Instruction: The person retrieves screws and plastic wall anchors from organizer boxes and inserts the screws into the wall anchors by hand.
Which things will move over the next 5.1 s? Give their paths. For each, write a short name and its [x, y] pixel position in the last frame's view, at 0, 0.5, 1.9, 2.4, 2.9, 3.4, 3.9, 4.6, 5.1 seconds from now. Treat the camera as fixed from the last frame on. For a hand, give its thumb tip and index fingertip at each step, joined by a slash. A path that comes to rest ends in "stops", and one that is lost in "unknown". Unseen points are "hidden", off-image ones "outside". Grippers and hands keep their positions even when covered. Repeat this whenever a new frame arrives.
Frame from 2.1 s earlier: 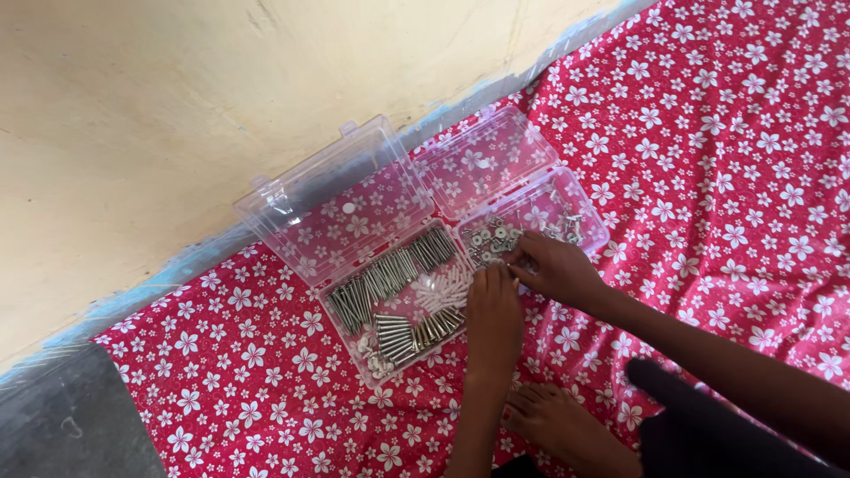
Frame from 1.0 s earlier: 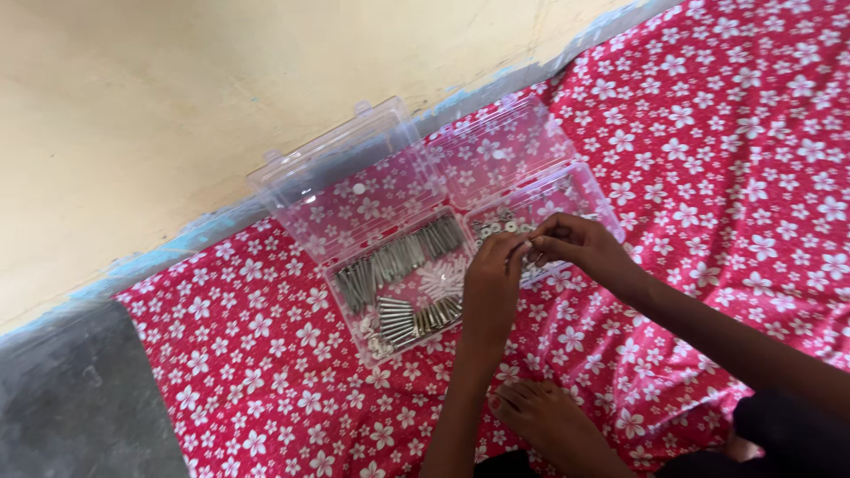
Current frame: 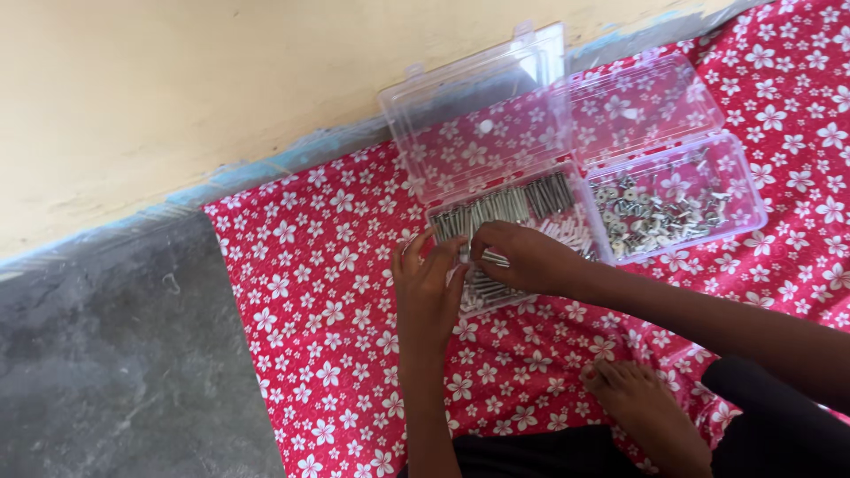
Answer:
left hand: [464, 265]/[460, 241] [449, 265]/[449, 246] [531, 246]/[529, 239] [632, 233]/[644, 200] [625, 224]/[634, 196] [642, 210]/[635, 195] [643, 207]/[632, 194] [639, 205]/[631, 191] [637, 200]/[629, 188]
right hand: [481, 269]/[479, 256] [464, 270]/[461, 255] [644, 200]/[639, 190] [633, 220]/[632, 207] [625, 218]/[626, 211] [633, 214]/[631, 203] [643, 211]/[636, 201] stops

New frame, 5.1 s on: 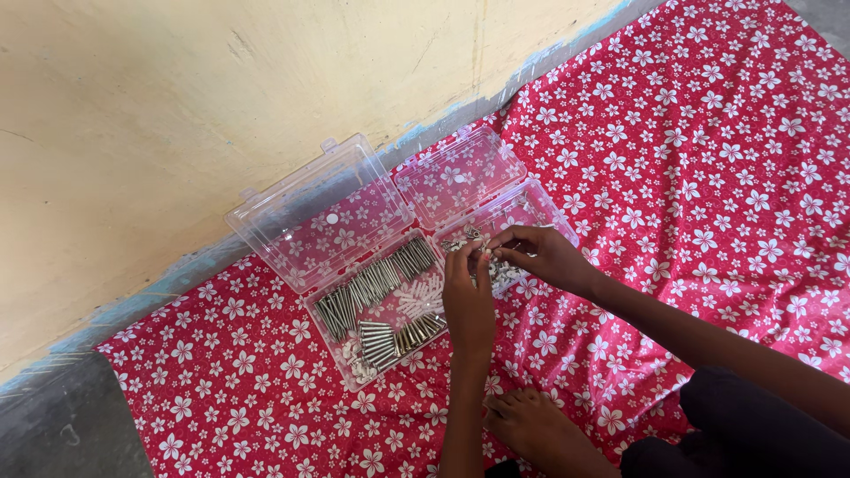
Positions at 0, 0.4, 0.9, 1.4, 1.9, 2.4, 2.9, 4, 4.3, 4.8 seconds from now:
small white washer: [485, 250] [475, 258] [479, 266] [435, 311] [353, 346] [338, 355] hidden hidden hidden hidden
left hand: [483, 255]/[478, 243] [473, 266]/[465, 257] [482, 275]/[471, 263] [438, 320]/[428, 311] [349, 353]/[346, 345] [332, 360]/[334, 352] [334, 349]/[332, 357] [336, 351]/[338, 348] stops
right hand: [501, 254]/[492, 249] [489, 261]/[480, 257] [487, 266]/[481, 259] [449, 311]/[444, 303] [365, 347]/[362, 337] [351, 359]/[346, 348] [351, 348]/[352, 343] [350, 354]/[350, 342] stops

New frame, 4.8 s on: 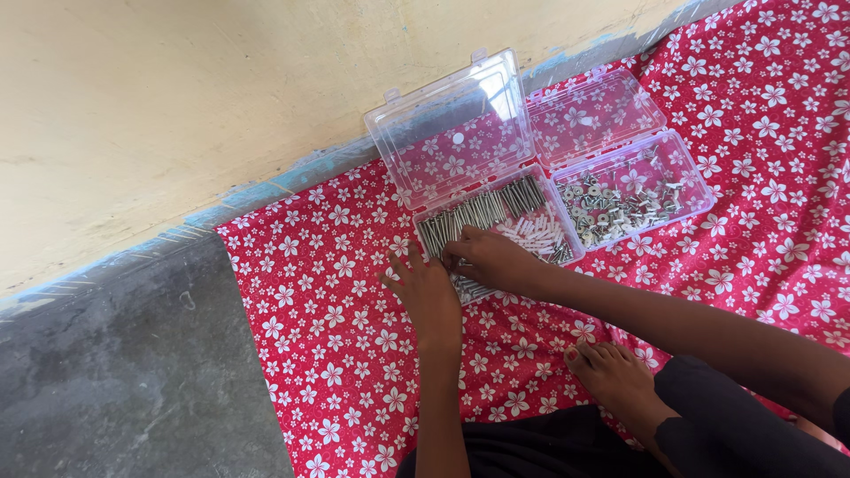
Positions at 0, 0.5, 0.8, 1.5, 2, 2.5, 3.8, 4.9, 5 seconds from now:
small white washer: hidden hidden hidden hidden hidden hidden [596, 180] [472, 228] [460, 237]
left hand: [438, 272]/[434, 270] [436, 275]/[433, 269] [440, 271]/[438, 271] [457, 248]/[445, 238] [584, 217]/[582, 209] [592, 220]/[588, 217] [598, 178]/[583, 181] [470, 234]/[469, 231] [456, 239]/[458, 236]
right hand: [453, 274]/[449, 263] [455, 275]/[448, 262] [453, 275]/[448, 263] [484, 253]/[479, 243] [591, 191]/[585, 181] [606, 220]/[607, 210] [603, 189]/[601, 174] [482, 231]/[482, 225] [467, 239]/[466, 233]

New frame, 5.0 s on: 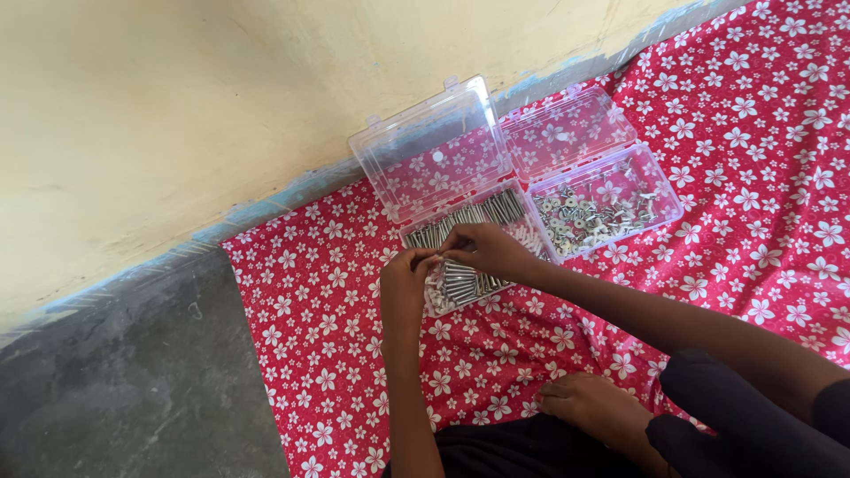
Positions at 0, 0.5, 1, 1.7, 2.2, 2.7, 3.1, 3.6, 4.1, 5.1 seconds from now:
small white washer: hidden hidden hidden hidden hidden hidden hidden [581, 196] [573, 200] [516, 217]
left hand: [434, 256]/[437, 253] [418, 269]/[418, 272] [419, 273]/[414, 282] [421, 271]/[415, 276] [532, 227]/[527, 207] [560, 234]/[555, 232] [575, 223]/[565, 220] [581, 197]/[572, 202] [569, 200]/[566, 203] [514, 221]/[506, 213]
right hand: [446, 255]/[446, 250] [438, 272]/[440, 267] [440, 280]/[436, 273] [452, 275]/[431, 269] [545, 222]/[535, 211] [576, 239]/[575, 229] [581, 233]/[581, 227] [585, 203]/[583, 183] [582, 206]/[579, 200] [524, 225]/[518, 211]

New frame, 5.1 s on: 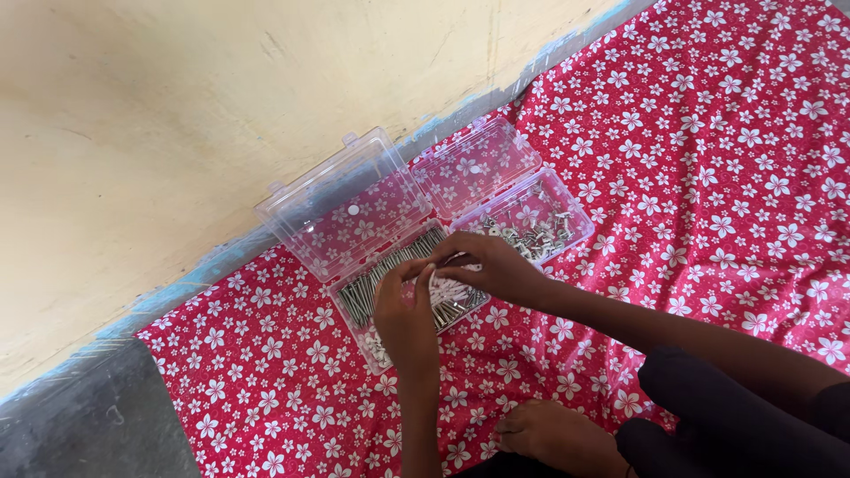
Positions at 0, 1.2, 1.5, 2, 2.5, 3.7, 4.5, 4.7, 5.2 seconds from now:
small white washer: [433, 267] [361, 332] [348, 328] hidden hidden hidden hidden hidden hidden
left hand: [430, 273]/[422, 266] [353, 337]/[346, 330] [344, 339]/[334, 329] [351, 338]/[354, 324] [353, 332]/[351, 328] [520, 306]/[502, 273] [512, 234]/[501, 228] [514, 232]/[503, 229] [519, 226]/[513, 222]
right hand: [442, 273]/[435, 259] [367, 344]/[368, 327] [356, 338]/[353, 327] [370, 340]/[368, 329] [374, 343]/[372, 334] [501, 280]/[489, 263] [518, 234]/[521, 227] [521, 233]/[523, 227] [525, 228]/[527, 217]

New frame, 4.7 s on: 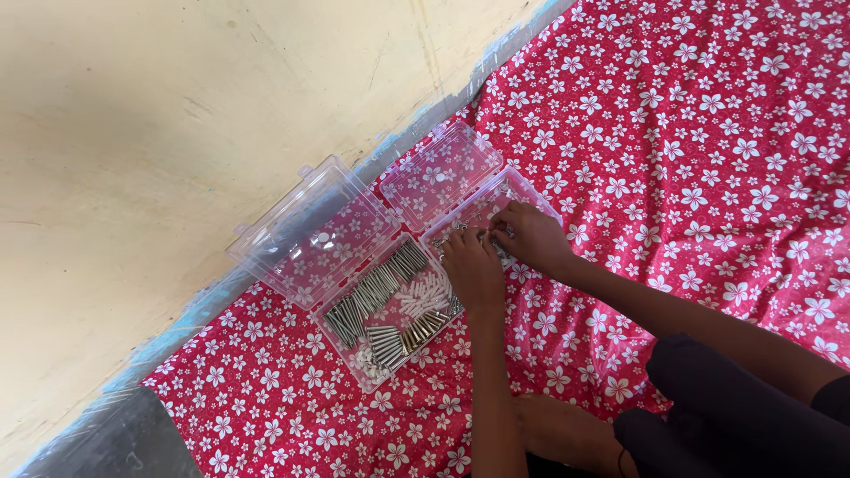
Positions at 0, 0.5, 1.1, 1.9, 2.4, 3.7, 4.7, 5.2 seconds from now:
small white washer: hidden [494, 223] [491, 223] [493, 225] [452, 299] [350, 353] hidden hidden
left hand: [486, 234]/[476, 232] [488, 229]/[483, 225] [484, 227]/[477, 223] [489, 233]/[481, 222] [450, 310]/[442, 300] [342, 360]/[336, 350] [339, 352]/[341, 346] [372, 334]/[367, 323]
right hand: [495, 233]/[497, 226] [498, 228]/[500, 216] [498, 231]/[499, 219] [499, 224]/[492, 220] [464, 292]/[455, 291] [363, 355]/[362, 345] [366, 355]/[362, 343] [471, 251]/[463, 246]

